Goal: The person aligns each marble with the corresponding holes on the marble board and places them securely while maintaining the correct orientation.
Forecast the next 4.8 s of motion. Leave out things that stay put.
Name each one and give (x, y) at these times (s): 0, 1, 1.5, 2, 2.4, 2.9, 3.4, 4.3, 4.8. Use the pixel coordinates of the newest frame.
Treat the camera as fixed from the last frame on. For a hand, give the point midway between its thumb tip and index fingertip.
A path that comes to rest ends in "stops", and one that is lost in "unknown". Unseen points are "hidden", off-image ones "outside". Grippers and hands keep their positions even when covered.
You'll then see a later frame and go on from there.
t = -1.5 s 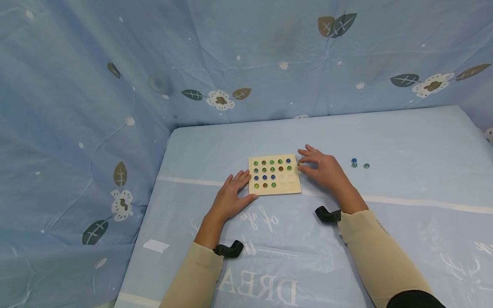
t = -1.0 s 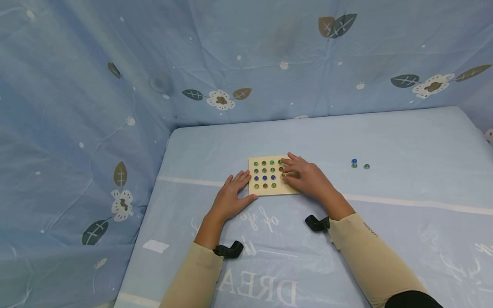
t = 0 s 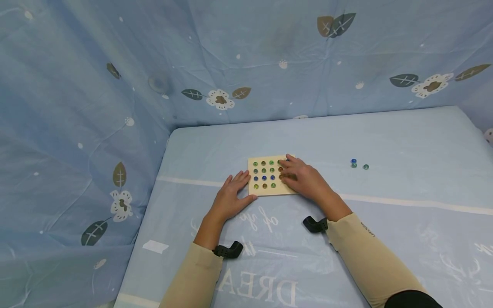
right hand: (279, 178) (279, 178) (283, 175) (291, 170) (306, 164) (327, 159) (347, 156) (363, 158) (363, 164)

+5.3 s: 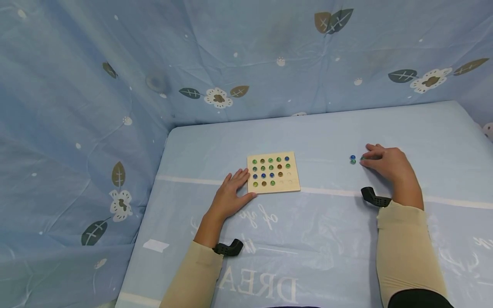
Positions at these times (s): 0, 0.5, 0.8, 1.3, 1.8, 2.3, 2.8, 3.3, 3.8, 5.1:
teal-green glass marble: (363, 161) (360, 156) (347, 151) (317, 158) (302, 168) (290, 174) (284, 178) (282, 180) stops
right hand: (359, 159) (357, 153) (346, 148) (315, 158) (299, 168) (286, 177) (281, 180) (280, 183) (279, 184) (284, 179)

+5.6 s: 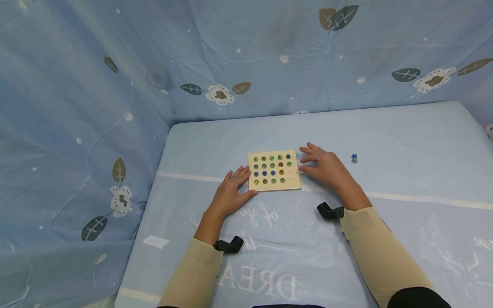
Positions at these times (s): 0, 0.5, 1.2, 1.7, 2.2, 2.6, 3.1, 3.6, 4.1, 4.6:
blue glass marble: (354, 156) hidden hidden hidden (353, 156) (351, 156) (348, 156) (345, 156) (332, 156) (310, 162)
right hand: (298, 167) (323, 152) (350, 150) (353, 157) (351, 157) (347, 158) (345, 158) (343, 157) (329, 156) (307, 163)

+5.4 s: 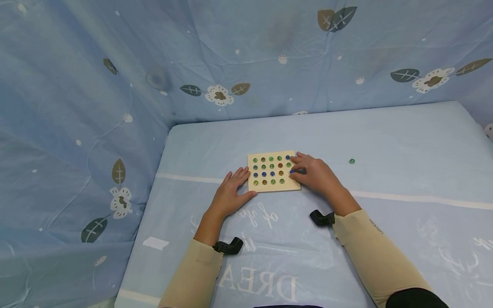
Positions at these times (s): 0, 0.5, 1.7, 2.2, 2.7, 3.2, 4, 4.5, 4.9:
right hand: (289, 175) (288, 175) (288, 174) (290, 174) (295, 171) (320, 158) (348, 154) (348, 159) (348, 160)

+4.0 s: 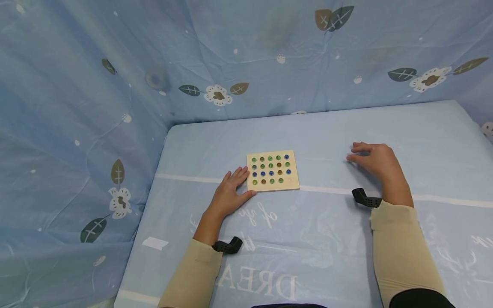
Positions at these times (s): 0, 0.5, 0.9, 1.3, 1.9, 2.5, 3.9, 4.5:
green glass marble: hidden (350, 160) (350, 159) (350, 159) (348, 158) (315, 163) (289, 178) (289, 179)
right hand: (346, 153) (347, 158) (347, 159) (347, 159) (345, 159) (312, 165) (286, 182) (287, 182)

